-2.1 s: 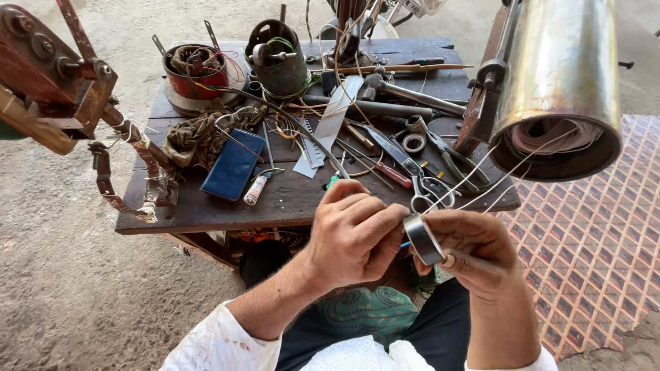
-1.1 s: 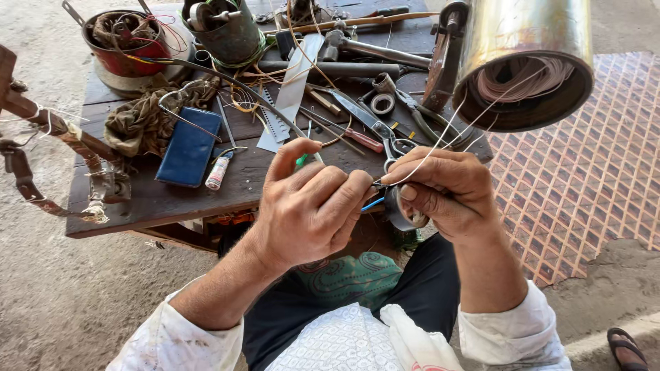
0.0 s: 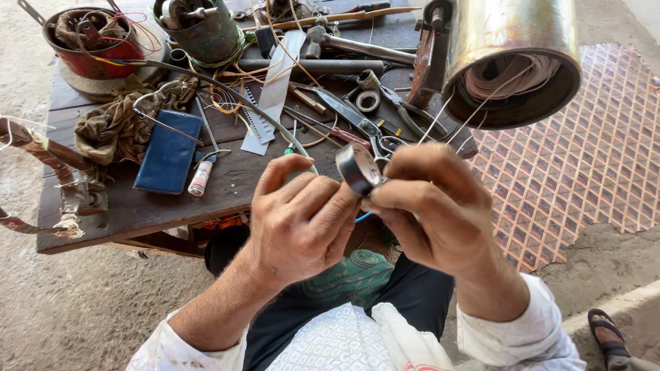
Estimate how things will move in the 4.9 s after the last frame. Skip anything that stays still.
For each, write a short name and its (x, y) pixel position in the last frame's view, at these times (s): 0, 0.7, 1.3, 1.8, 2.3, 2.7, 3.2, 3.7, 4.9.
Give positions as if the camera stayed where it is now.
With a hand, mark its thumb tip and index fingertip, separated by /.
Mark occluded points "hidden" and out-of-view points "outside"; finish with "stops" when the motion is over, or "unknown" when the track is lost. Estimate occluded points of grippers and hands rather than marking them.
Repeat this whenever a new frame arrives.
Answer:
black electrical tape roll: (358, 169) (392, 178) (384, 227) (372, 196) (380, 219) (384, 229) (377, 176) (379, 218) (388, 212)
grey cable with red, yellow and blue wires: (307, 160) (310, 187) (306, 179) (310, 180) (305, 178) (310, 182) (307, 177) (310, 182) (310, 188)
left hand: (357, 203)/(358, 190) (376, 230)/(363, 160) (379, 215)/(383, 198) (366, 207)/(373, 188) (371, 205)/(382, 176) (372, 222)/(379, 214) (371, 234)/(354, 147) (372, 214)/(382, 185) (375, 211)/(394, 179)
right hand: (372, 201)/(387, 189) (399, 176)/(410, 165) (390, 198)/(388, 190) (387, 200)/(395, 181) (391, 195)/(393, 181) (390, 198)/(387, 187) (386, 194)/(396, 183) (391, 208)/(388, 195) (398, 200)/(410, 190)

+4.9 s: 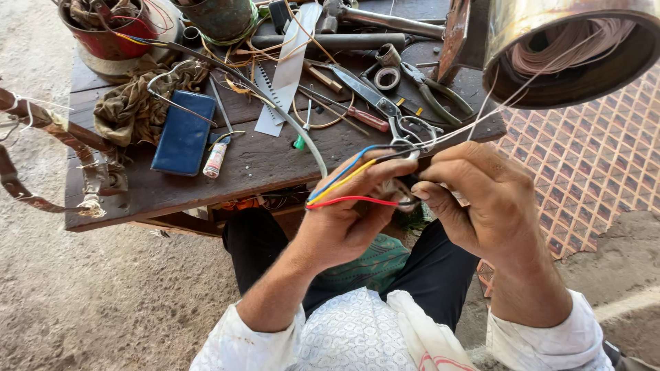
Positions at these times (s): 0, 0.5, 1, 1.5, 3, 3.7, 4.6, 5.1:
black electrical tape roll: (404, 198) (410, 225) (412, 171) (403, 222) (408, 206) (416, 236) (416, 180) (410, 203)
grey cable with red, yellow and blue wires: (323, 171) (322, 180) (320, 171) (319, 179) (319, 177) (327, 192) (330, 183) (329, 183)
left hand: (391, 197)/(412, 162) (400, 215)/(409, 200) (382, 219)/(383, 145) (395, 212)/(407, 185) (386, 210)/(402, 180) (409, 223)/(414, 209) (386, 197)/(388, 152) (396, 208)/(416, 182)
right hand: (416, 185)/(429, 175) (415, 195)/(407, 185) (411, 192)/(429, 183) (419, 210)/(416, 197) (418, 210)/(420, 192) (424, 208)/(416, 197) (412, 197)/(438, 200) (415, 197)/(432, 189)

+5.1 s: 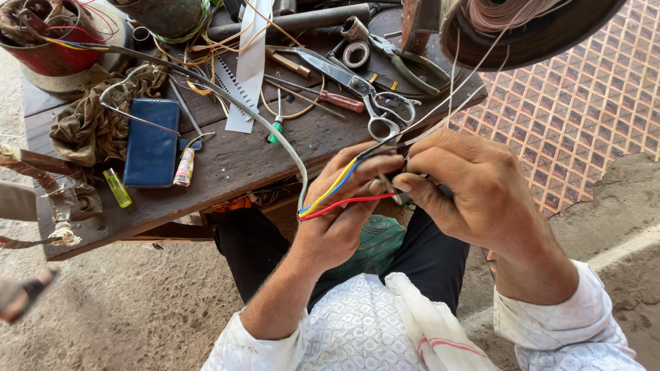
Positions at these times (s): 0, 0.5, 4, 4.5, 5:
black electrical tape roll: (392, 188) (398, 220) hidden (411, 207) (395, 267)
grey cable with red, yellow and blue wires: (304, 178) (303, 184) (325, 131) (308, 155) (273, 119)
left hand: (379, 194)/(395, 164) (390, 211)/(392, 192) (431, 174)/(436, 149) (389, 207)/(386, 201) (340, 147)/(347, 139)
right hand: (396, 181)/(413, 170) (408, 192)/(393, 182) (406, 146)/(398, 135) (418, 183)/(406, 169) (394, 327)/(366, 320)

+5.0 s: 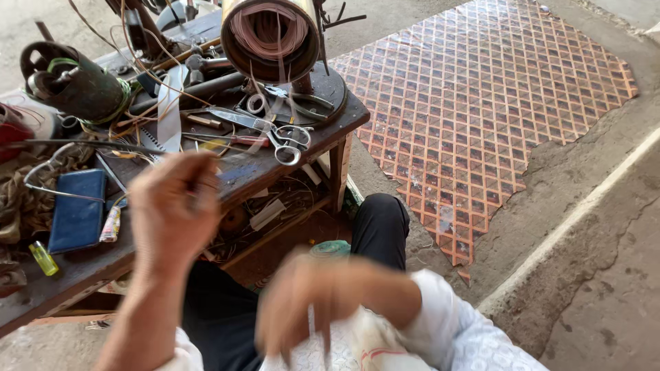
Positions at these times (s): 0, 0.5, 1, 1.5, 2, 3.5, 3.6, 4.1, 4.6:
black electrical tape roll: (297, 256) (289, 319) (286, 304) (294, 277) (262, 169) (234, 158) stops
grey cable with red, yellow and blue wires: (170, 155) (211, 174) (212, 176) (201, 172) (214, 189) (224, 189) stops
black rubber tape strip: hidden hidden hidden hidden hidden (299, 112) (297, 130) (333, 229) (323, 251)
left hand: (215, 159)/(219, 151) (247, 204)/(249, 202) (242, 207)/(236, 205) (217, 195)/(208, 188) (260, 225)/(246, 216) (277, 268)/(273, 263) (289, 265)/(286, 259) (326, 246)/(317, 215) (316, 262)/(317, 240)
right hand: (283, 294)/(265, 299) (277, 318)/(270, 312) (277, 304)/(270, 299) (288, 278)/(284, 271) (264, 167)/(262, 157) (319, 128)/(317, 124) (323, 146)/(320, 140) (351, 233)/(352, 219) (343, 262)/(336, 240)

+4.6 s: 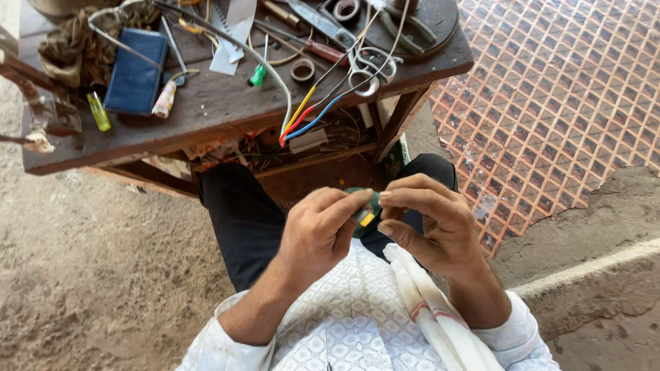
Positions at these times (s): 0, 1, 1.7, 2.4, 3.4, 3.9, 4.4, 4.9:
grey cable with red, yellow and blue wires: (288, 101) (288, 101) (288, 101) (288, 101) (288, 101) (210, 39) (274, 84) (290, 84)
black rubber tape strip: (369, 207) (353, 209) (338, 209) (246, 182) (367, 153) (405, 111) (423, 94) (460, 10)
yellow tape backing piece: (367, 218) hidden (349, 215) (382, 168) hidden hidden hidden hidden
left hand: (356, 214)/(367, 193) (351, 222)/(344, 204) (329, 207)/(332, 207) (229, 184)/(241, 181) (344, 175)/(334, 154) (324, 59)/outside (297, 57)/outside (358, 120)/(349, 93)
right hand: (387, 226)/(388, 201) (367, 214)/(361, 207) (363, 218)/(362, 218) (391, 170)/(392, 166) (374, 159)/(370, 150) (421, 113)/(404, 109) (438, 92)/(417, 97) (483, 5)/(460, 26)

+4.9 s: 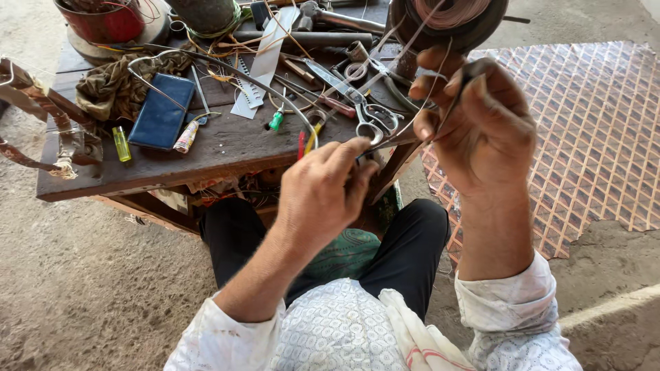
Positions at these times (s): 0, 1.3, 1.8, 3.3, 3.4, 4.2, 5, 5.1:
grey cable with red, yellow and blue wires: (311, 131) (311, 125) (312, 126) (302, 135) (303, 134) (303, 127) (296, 132) (305, 126)
black rubber tape strip: (462, 85) (347, 156) (347, 156) (335, 132) (337, 133) (352, 175) (343, 139) (368, 123)
left hand: (371, 164)/(365, 141) (345, 165)/(346, 145) (342, 164)/(346, 149) (339, 158)/(339, 144) (342, 156)/(339, 143) (336, 173)/(333, 157) (343, 159)/(338, 150) (341, 159)/(335, 149)
right hand: (480, 83)/(462, 96) (355, 164)/(350, 153) (356, 164)/(351, 156) unknown

